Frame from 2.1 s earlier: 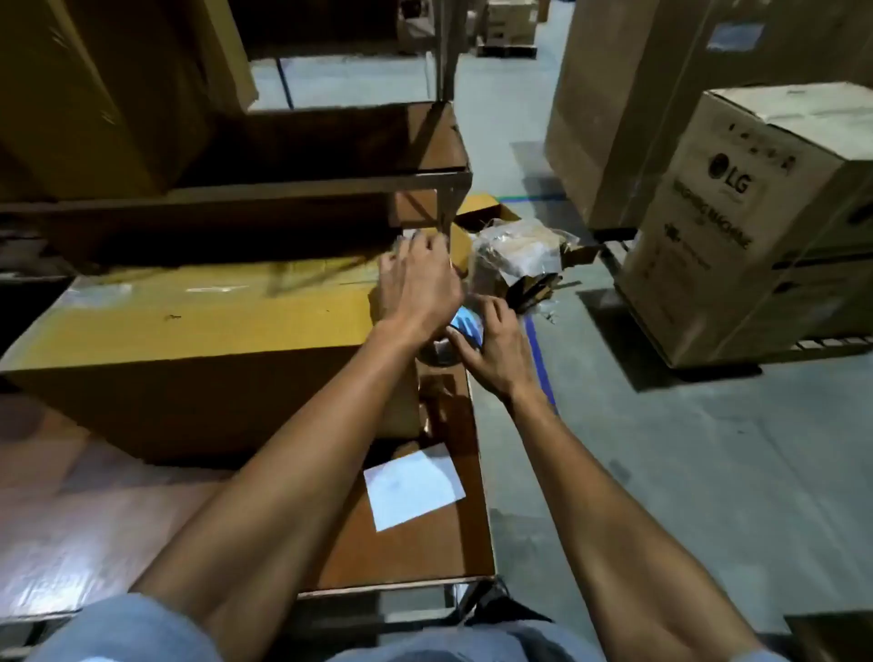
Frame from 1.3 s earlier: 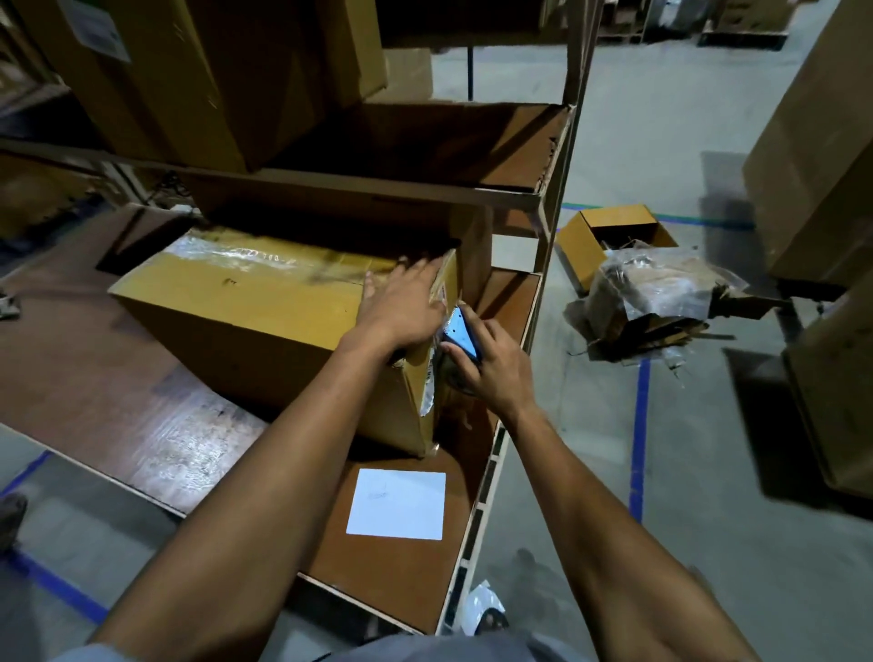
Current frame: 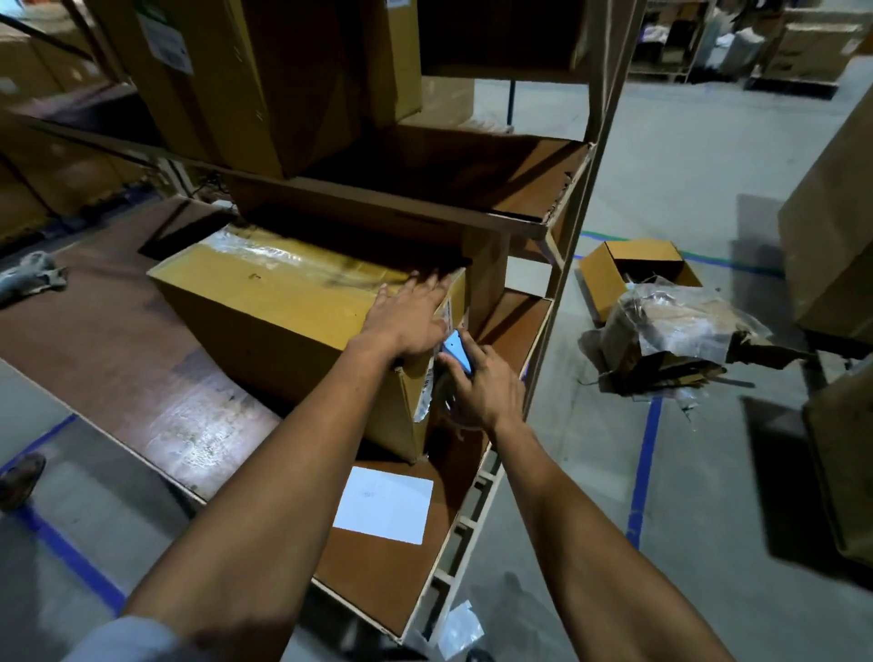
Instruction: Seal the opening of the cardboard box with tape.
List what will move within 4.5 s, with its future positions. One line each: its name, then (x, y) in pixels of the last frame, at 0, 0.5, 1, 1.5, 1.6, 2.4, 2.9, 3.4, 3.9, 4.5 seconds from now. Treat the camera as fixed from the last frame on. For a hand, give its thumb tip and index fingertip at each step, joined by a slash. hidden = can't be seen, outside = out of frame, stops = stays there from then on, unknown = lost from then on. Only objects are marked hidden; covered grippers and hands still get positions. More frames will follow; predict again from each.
blue tape cutter with clear tape roll: (456, 371) (458, 372) (456, 372) (453, 374) (452, 373) (456, 377) (450, 381) (447, 387) stops
left hand: (447, 315)/(447, 268) (448, 315)/(449, 268) (448, 325)/(450, 266) (443, 330)/(462, 268) (440, 331)/(468, 283) (442, 335)/(451, 341) (445, 333)/(445, 338) (445, 330)/(445, 335) (445, 331)/(448, 334) (440, 324)/(451, 333)
right hand: (445, 355)/(466, 324) (445, 371)/(465, 330) (443, 369)/(465, 332) (442, 373)/(465, 345) (442, 374)/(463, 345) (457, 391)/(462, 343) (452, 398)/(457, 345) (454, 394)/(455, 343) (454, 401)/(453, 345) (458, 412)/(448, 374)

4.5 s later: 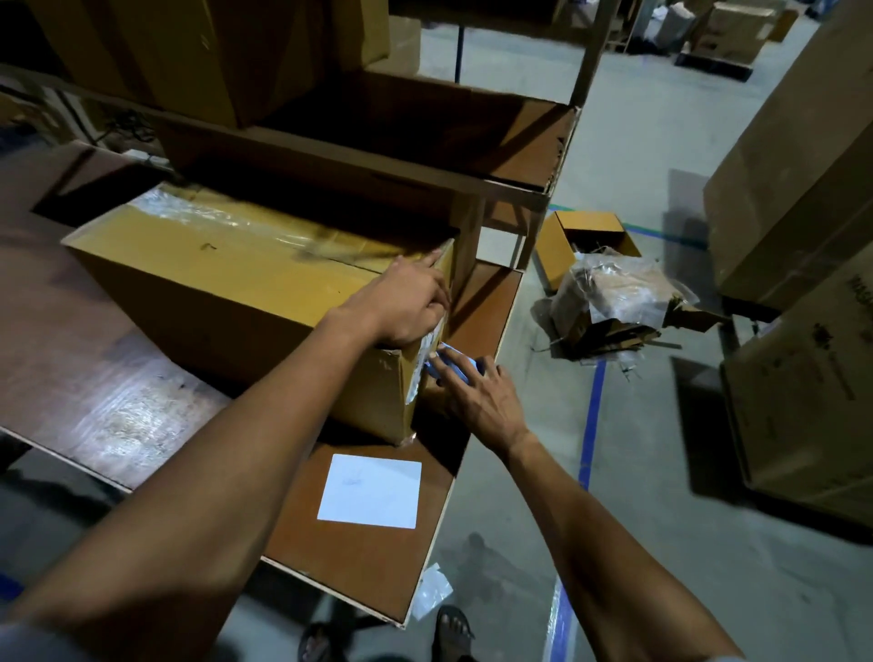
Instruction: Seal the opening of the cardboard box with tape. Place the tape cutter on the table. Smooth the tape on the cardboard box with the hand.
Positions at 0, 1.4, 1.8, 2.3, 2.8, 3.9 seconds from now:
blue tape cutter with clear tape roll: (447, 374) (475, 462) (466, 478) (458, 472) (422, 481) (352, 507)
left hand: (437, 302)/(446, 311) (476, 422)/(490, 392) (477, 455)/(471, 439) (461, 449)/(468, 435) (420, 458)/(429, 446) (412, 449)/(413, 457)
right hand: (449, 392)/(438, 354) (530, 449)/(542, 432) (513, 458)/(537, 446) (478, 443)/(528, 433) (449, 456)/(464, 447) (448, 447)/(445, 436)

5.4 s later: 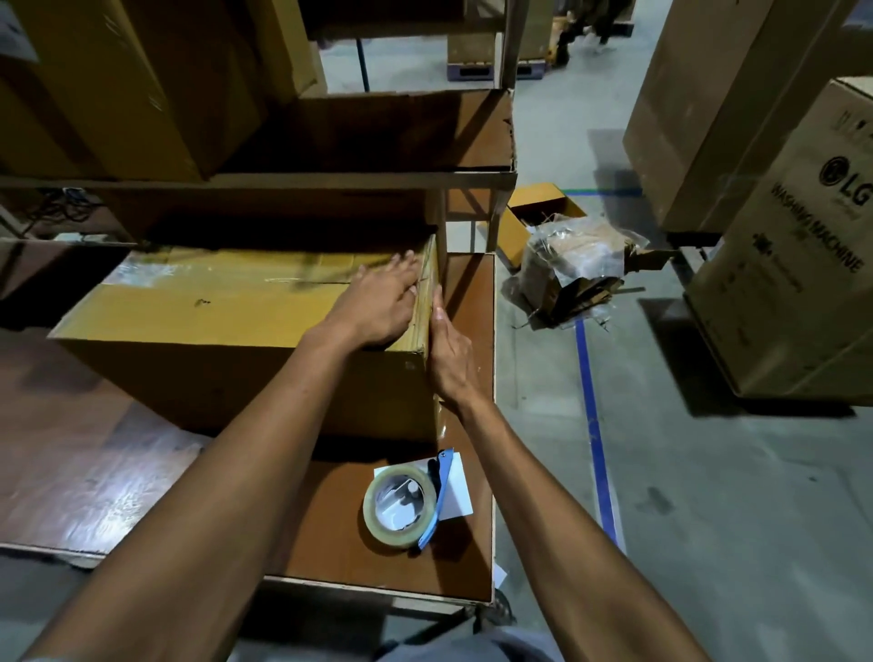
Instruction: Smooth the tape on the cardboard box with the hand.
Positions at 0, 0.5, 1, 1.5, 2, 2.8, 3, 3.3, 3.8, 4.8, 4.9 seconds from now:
long yellow-brown cardboard box: (259, 344) (259, 344) (220, 369) (226, 380) (242, 374) stops
left hand: (414, 286)/(419, 254) (420, 322)/(408, 270) (371, 372)/(375, 308) (369, 370)/(346, 344) (372, 373)/(337, 345) (377, 354)/(343, 353) (382, 377)/(341, 342) (380, 367)/(343, 340) (378, 380)/(342, 329) (395, 378)/(350, 321) (390, 362)/(349, 321)
right hand: (438, 312)/(435, 287) (424, 338)/(423, 316) (386, 391)/(389, 363) (412, 357)/(379, 324) (380, 346)/(380, 319) (381, 339)/(381, 318) (383, 367)/(385, 316) (386, 361)/(384, 316) (379, 369)/(384, 315) (386, 369)/(386, 314) (389, 347)/(386, 311)

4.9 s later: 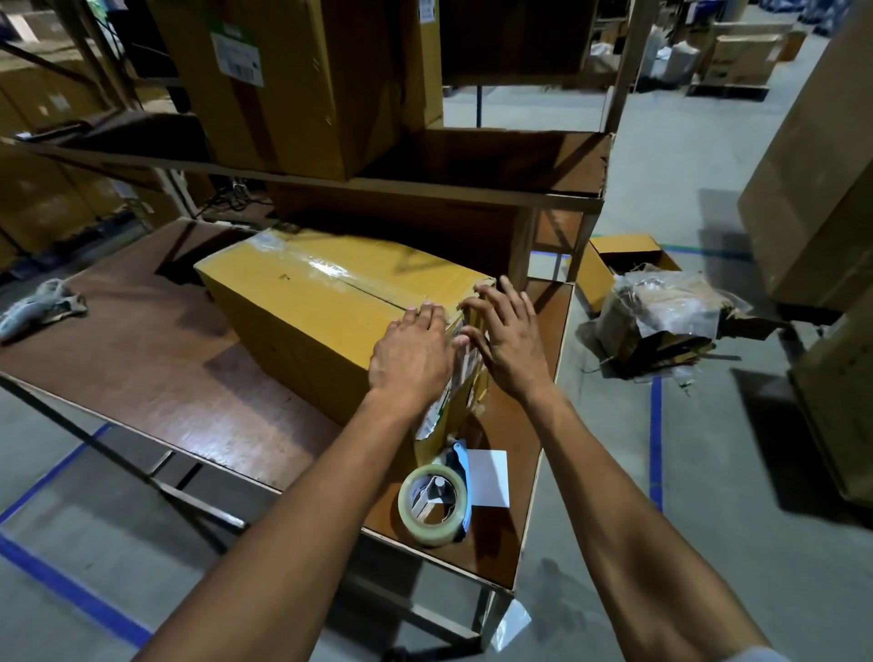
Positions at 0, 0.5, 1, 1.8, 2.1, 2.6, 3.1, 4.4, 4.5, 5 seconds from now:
long yellow-brown cardboard box: (342, 337) (342, 337) (342, 337) (342, 337) (342, 337) (342, 337) (342, 337) (363, 329) (363, 328) (358, 319)
left hand: (462, 337)/(435, 300) (452, 331)/(433, 298) (459, 346)/(433, 298) (455, 336)/(433, 301) (459, 354)/(434, 302) (456, 331)/(432, 301) (454, 362)/(435, 298) (390, 364)/(382, 312) (391, 362)/(384, 307) (369, 363)/(372, 302)
right hand: (463, 329)/(465, 300) (461, 329)/(446, 290) (457, 348)/(449, 288) (452, 338)/(447, 289) (461, 351)/(448, 289) (456, 329)/(446, 291) (462, 355)/(451, 287) (478, 358)/(500, 301) (482, 354)/(502, 298) (472, 352)/(493, 297)

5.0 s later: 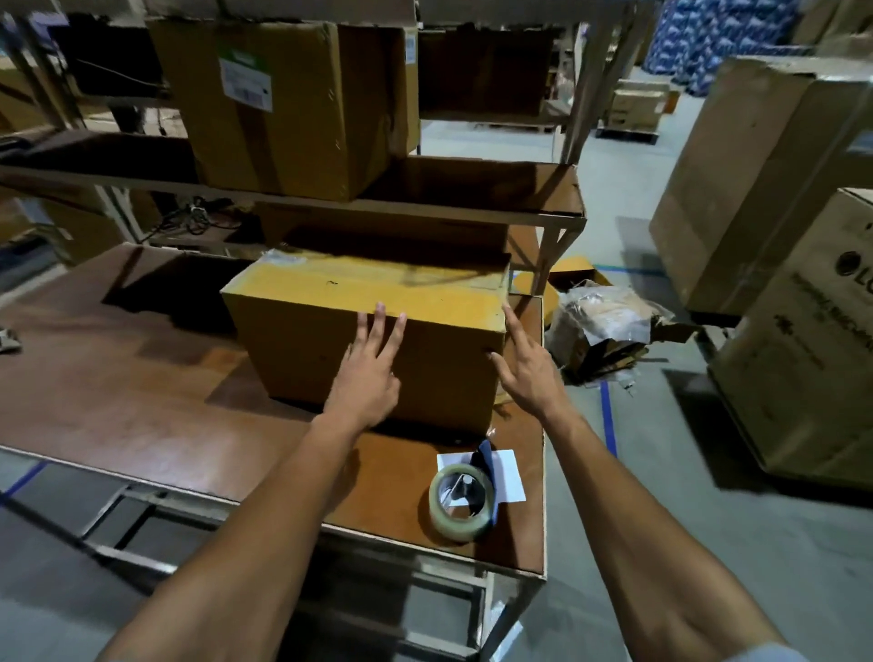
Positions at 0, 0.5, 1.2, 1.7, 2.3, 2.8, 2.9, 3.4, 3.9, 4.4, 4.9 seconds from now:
blue tape cutter with clear tape roll: (465, 498) (454, 496) (461, 491) (454, 501) (459, 505) (462, 514) (462, 515) (460, 509) (449, 496) (445, 476) (460, 474)
long yellow-brown cardboard box: (371, 332) (345, 328) stops
left hand: (391, 373)/(397, 312) (410, 453)/(423, 413) (418, 464)/(441, 454) (448, 442)/(449, 447) (447, 449)/(444, 458) (460, 461)/(450, 465) (456, 469)/(450, 468) (449, 461)/(444, 461) (442, 449)/(433, 449) (432, 442)/(426, 442) (423, 435)/(420, 435)
right hand: (489, 355)/(507, 303) (445, 459)/(484, 446) (445, 481)/(497, 460) (452, 500)/(458, 468) (450, 507)/(460, 470) (449, 513)/(466, 475) (448, 513)/(465, 475) (450, 511)/(468, 469) (408, 495)/(455, 463) (438, 490)/(464, 470) (443, 482)/(465, 438)

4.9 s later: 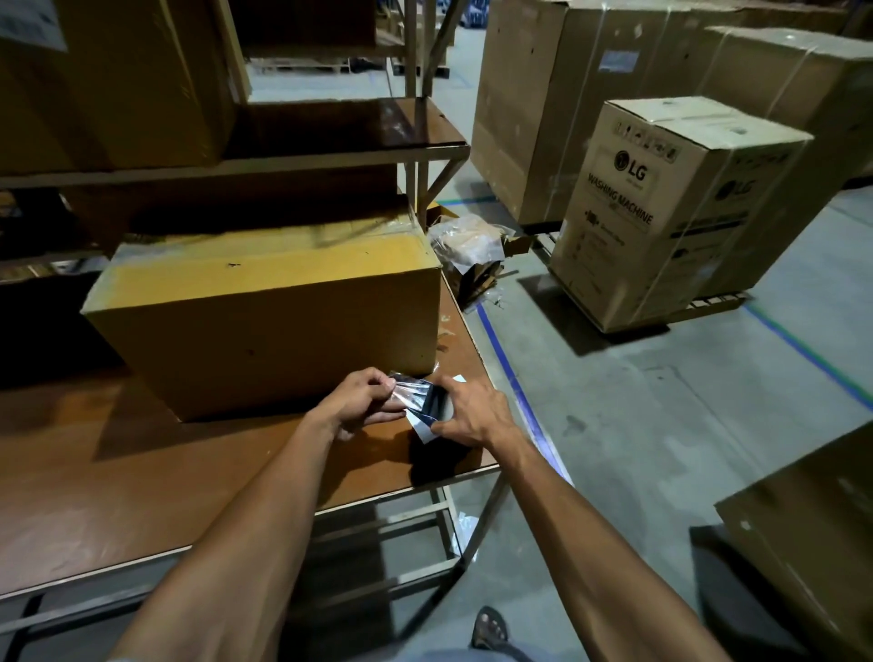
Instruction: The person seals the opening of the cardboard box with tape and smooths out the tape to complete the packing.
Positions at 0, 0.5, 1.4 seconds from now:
blue tape cutter with clear tape roll: (442, 405) (418, 406) (333, 410)
left hand: (394, 386)/(392, 387) (346, 364)/(374, 386) (219, 404)/(246, 417)
right hand: (430, 418)/(432, 374) (410, 427)/(412, 387) (309, 430)/(314, 401)

